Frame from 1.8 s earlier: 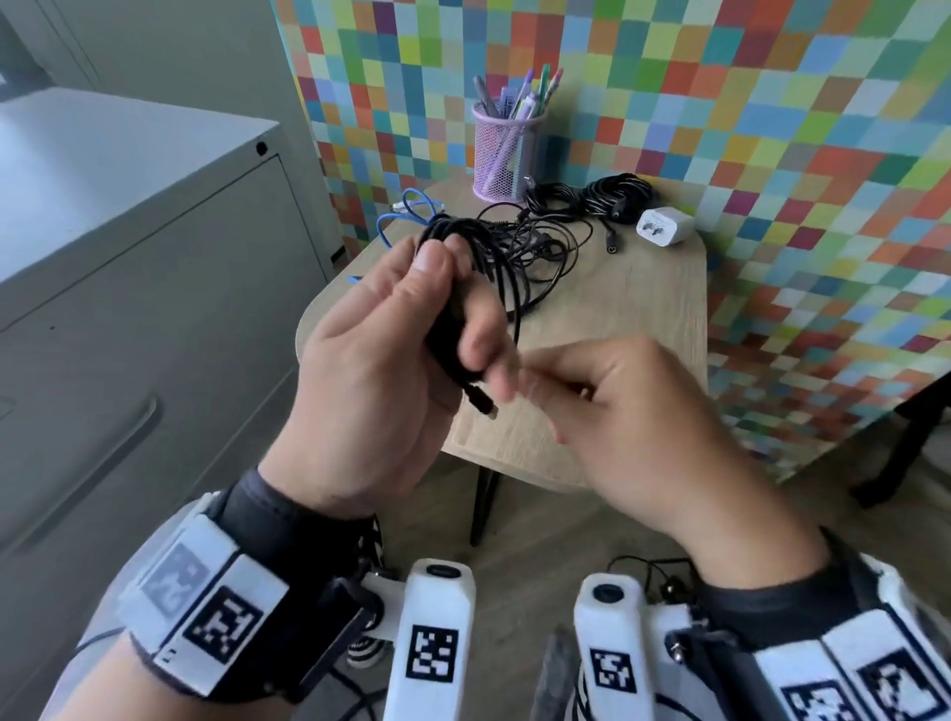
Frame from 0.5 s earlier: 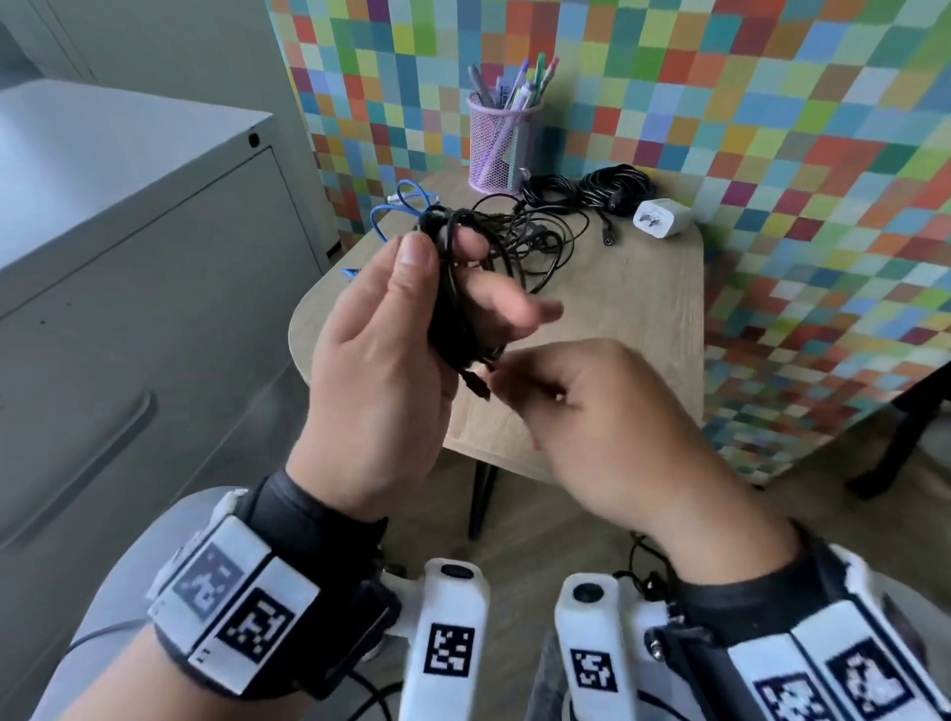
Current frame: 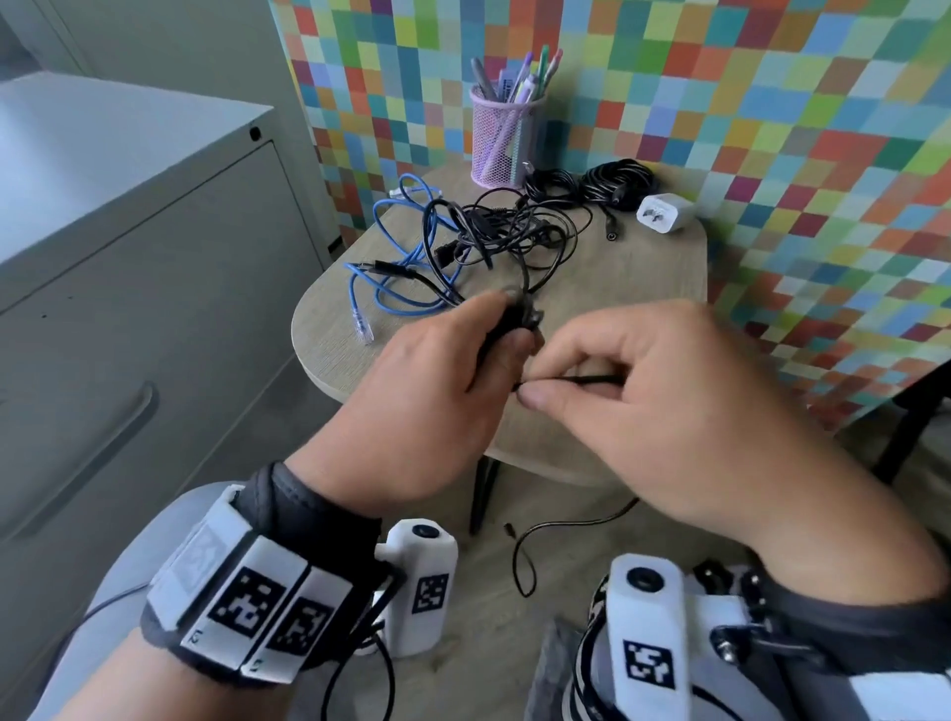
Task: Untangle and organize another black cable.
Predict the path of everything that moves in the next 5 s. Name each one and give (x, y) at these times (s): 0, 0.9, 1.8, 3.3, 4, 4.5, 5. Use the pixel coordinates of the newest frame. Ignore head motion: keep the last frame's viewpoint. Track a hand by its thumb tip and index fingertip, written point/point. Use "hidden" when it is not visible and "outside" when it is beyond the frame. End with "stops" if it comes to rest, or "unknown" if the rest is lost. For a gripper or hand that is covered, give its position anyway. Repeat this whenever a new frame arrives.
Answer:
black USB cable: (514, 321) (530, 382) (532, 351) (535, 370) (536, 370) (540, 355) (520, 323)
left hand: (523, 334)/(521, 368) (513, 312)/(492, 404) (539, 346)/(515, 394) (540, 322)/(521, 404) (493, 288)/(495, 379) (513, 271)/(549, 373) (468, 251)/(496, 339)
right hand: (517, 394)/(536, 409) (539, 338)/(518, 365) (545, 390)/(543, 389) (559, 364)/(540, 361) (574, 312)/(532, 327) (525, 372)/(515, 307) (547, 338)/(545, 276)

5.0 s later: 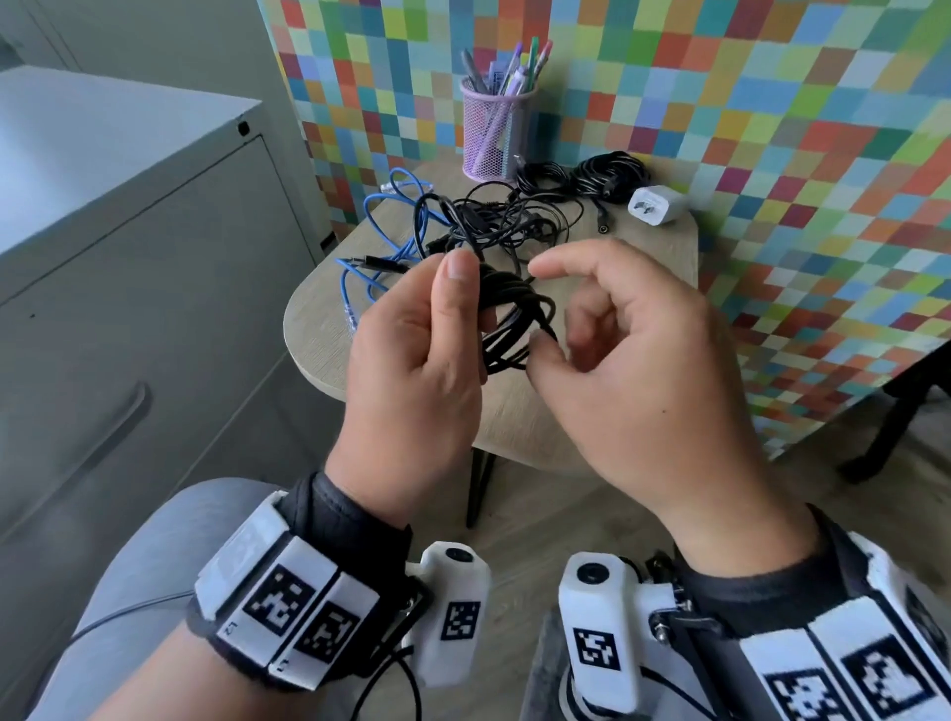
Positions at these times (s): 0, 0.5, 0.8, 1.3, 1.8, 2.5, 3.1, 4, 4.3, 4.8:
black USB cable: (510, 317) (494, 310) (476, 307) (465, 297) (488, 307) (506, 320) (523, 300) (511, 306) (521, 295) (520, 300)
left hand: (457, 245)/(486, 333) (434, 241)/(453, 329) (389, 225)/(441, 313) (367, 222)/(427, 296) (393, 229)/(453, 310) (485, 232)/(478, 309) (482, 286)/(504, 257) (470, 294)/(490, 293) (478, 292)/(491, 285) (477, 301)/(490, 297)
right hand: (537, 331)/(534, 269) (560, 301)/(545, 293) (549, 316)/(539, 311) (589, 275)/(574, 317) (552, 327)/(546, 318) (499, 346)/(499, 300) (554, 329)/(553, 299) (514, 366)/(519, 325) (530, 342)/(534, 293) (552, 319)/(540, 275)

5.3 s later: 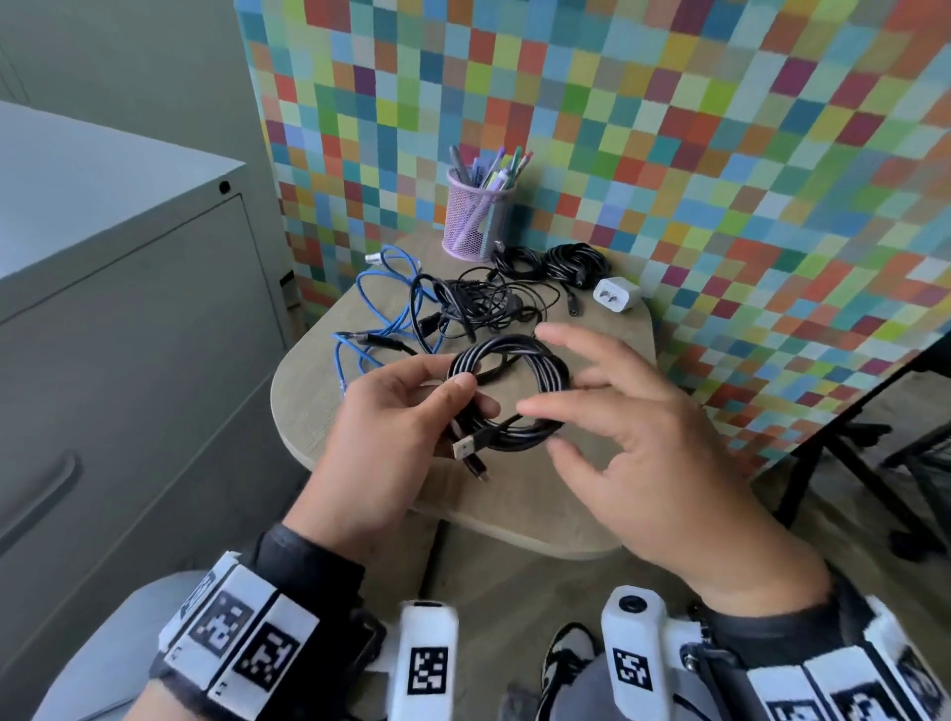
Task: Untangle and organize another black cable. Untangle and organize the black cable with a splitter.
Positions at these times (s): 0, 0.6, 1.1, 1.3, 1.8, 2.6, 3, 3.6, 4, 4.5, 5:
black USB cable: (508, 391) (587, 338) (607, 311) (605, 310) (607, 307) stops
thin black splitter cable: (493, 300) (493, 300) (493, 300) (493, 300) (493, 300) (490, 370) (504, 402) (608, 321) (584, 330) (547, 381) (543, 381)
thick black cable: (434, 315) (434, 315) (434, 315) (434, 315) (434, 315) (463, 418) (475, 445) (543, 434) stops
left hand: (464, 380)/(482, 381) (476, 387)/(489, 393) (494, 413)/(498, 434) (497, 413)/(500, 434) (498, 416)/(505, 425) (468, 401)/(455, 322) (457, 404)/(479, 361) (510, 294)/(528, 293) (587, 328)/(589, 343) (545, 335)/(553, 330) (525, 329)/(533, 331)
right hand: (554, 442)/(519, 406) (601, 363)/(591, 330) (619, 329)/(608, 316) (613, 327)/(605, 311) (545, 279)/(533, 242) (494, 402)/(456, 321) (525, 405)/(507, 334) (662, 312)/(659, 285) (651, 328)/(642, 296) (590, 355)/(572, 320) (619, 338)/(616, 313)

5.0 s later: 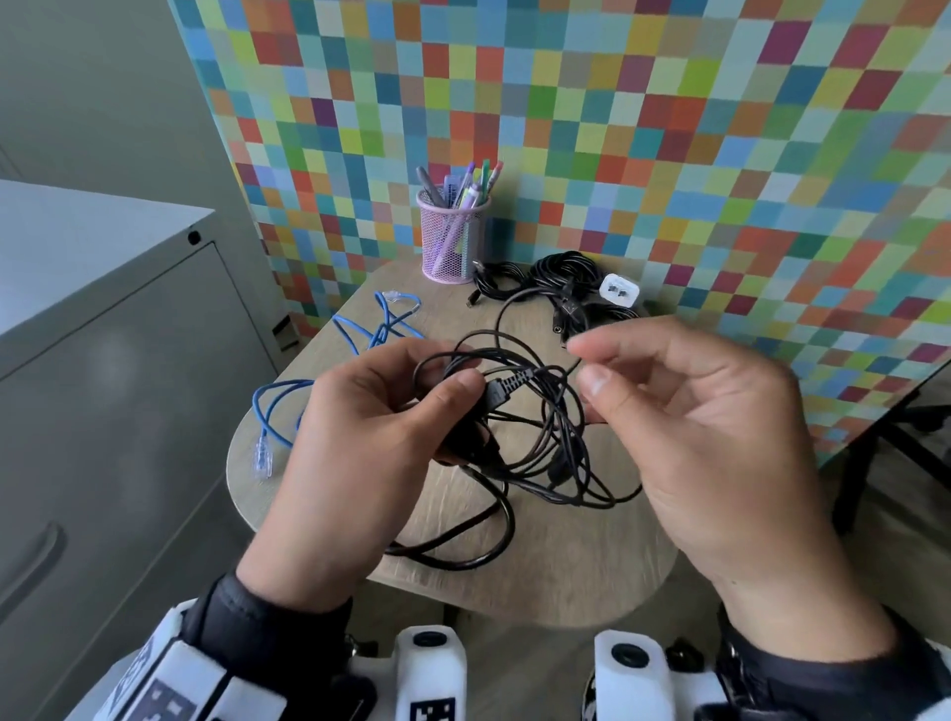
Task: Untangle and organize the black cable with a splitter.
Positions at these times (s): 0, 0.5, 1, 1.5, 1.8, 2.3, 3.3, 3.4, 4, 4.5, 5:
thin black splitter cable: (528, 416) (537, 419) (523, 421) (543, 439) (551, 461) (554, 478) (522, 455) (529, 433) (598, 482) (501, 501) (495, 510)
left hand: (478, 375)/(488, 375) (493, 379)/(484, 388) (434, 359)/(430, 378) (519, 416)/(521, 392) (522, 409)/(528, 360) (513, 406)/(512, 380) (416, 396)/(447, 402) (418, 364)/(445, 416) (548, 454)/(571, 412) (455, 400)/(480, 371) (479, 384)/(486, 437)
right hand: (587, 377)/(576, 350) (586, 378)/(573, 359) (653, 350)/(683, 314) (514, 429)/(538, 321) (543, 414)/(537, 329) (618, 371)/(569, 378) (621, 350)/(649, 332) (629, 351)/(659, 325) (641, 364)/(620, 369) (583, 407)/(556, 357) (689, 338)/(661, 305)

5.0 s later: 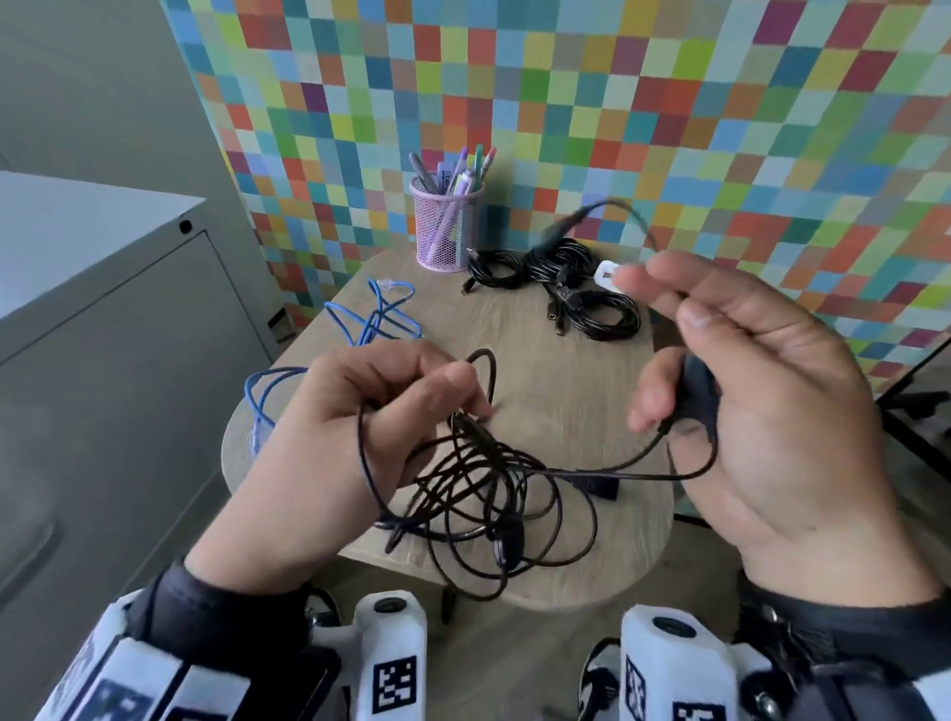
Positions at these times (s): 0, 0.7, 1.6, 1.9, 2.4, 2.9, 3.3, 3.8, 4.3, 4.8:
thin black splitter cable: (487, 491) (502, 486) (502, 417) (509, 439) (512, 436) (529, 472) (518, 405) (516, 412) (549, 418) (524, 401)
left hand: (470, 365)/(478, 419) (450, 453)/(458, 438) (459, 389)/(444, 380) (466, 482)/(481, 413) (476, 389)/(502, 384) (522, 443)/(532, 437) (391, 319)/(407, 301) (450, 338)/(455, 333) (392, 333)/(389, 366) (396, 323)/(399, 355)
right hand: (680, 319)/(651, 285) (591, 421)/(573, 398) (587, 399)/(550, 389) (578, 415)/(563, 411) (571, 389)/(568, 389) (540, 436)/(502, 392) (565, 416)/(576, 403) (545, 394)/(533, 359) (667, 307)/(662, 305) (696, 304)/(674, 300)

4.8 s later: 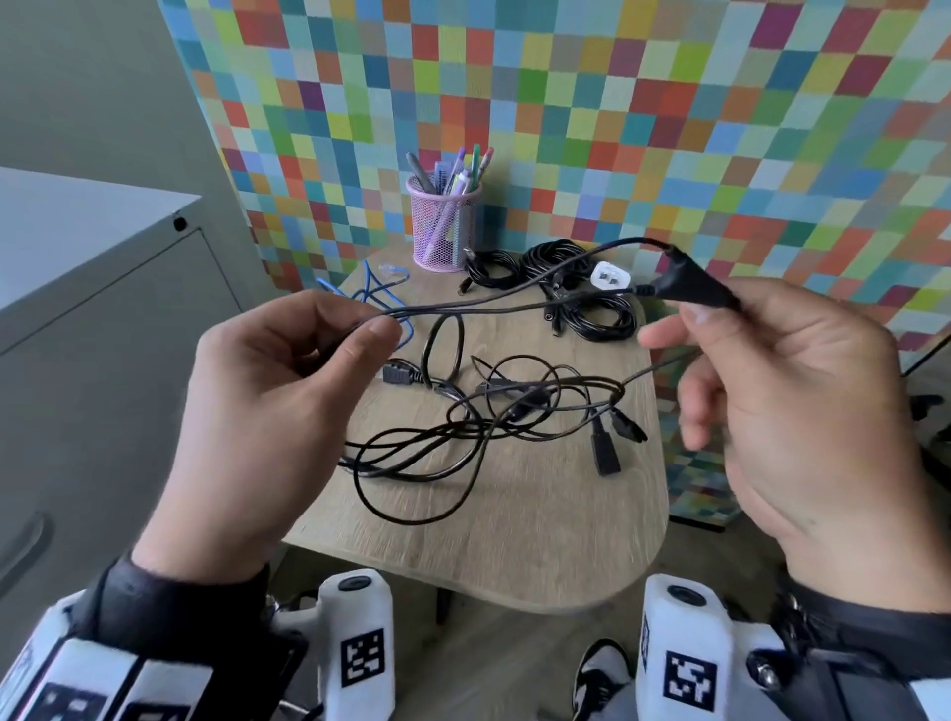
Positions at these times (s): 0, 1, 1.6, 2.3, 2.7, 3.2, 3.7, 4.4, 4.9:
thin black splitter cable: (520, 401) (495, 428) (474, 446) (482, 433) (521, 432) (542, 427) (522, 446) (550, 442) (510, 467)
left hand: (391, 322)/(394, 354) (346, 316)/(355, 337) (232, 338)/(279, 407) (394, 399)/(369, 418) (463, 434)/(434, 430) (486, 391)/(480, 406) (525, 406)/(516, 434) (530, 468)/(534, 444) (436, 331)/(404, 397)
right hand: (692, 305)/(670, 301) (674, 429)/(612, 380) (494, 492)/(519, 496) (516, 457)/(533, 435) (562, 371)/(548, 387) (605, 346)/(594, 366) (546, 386)/(519, 347) (665, 306)/(647, 285) (647, 303)/(637, 284)

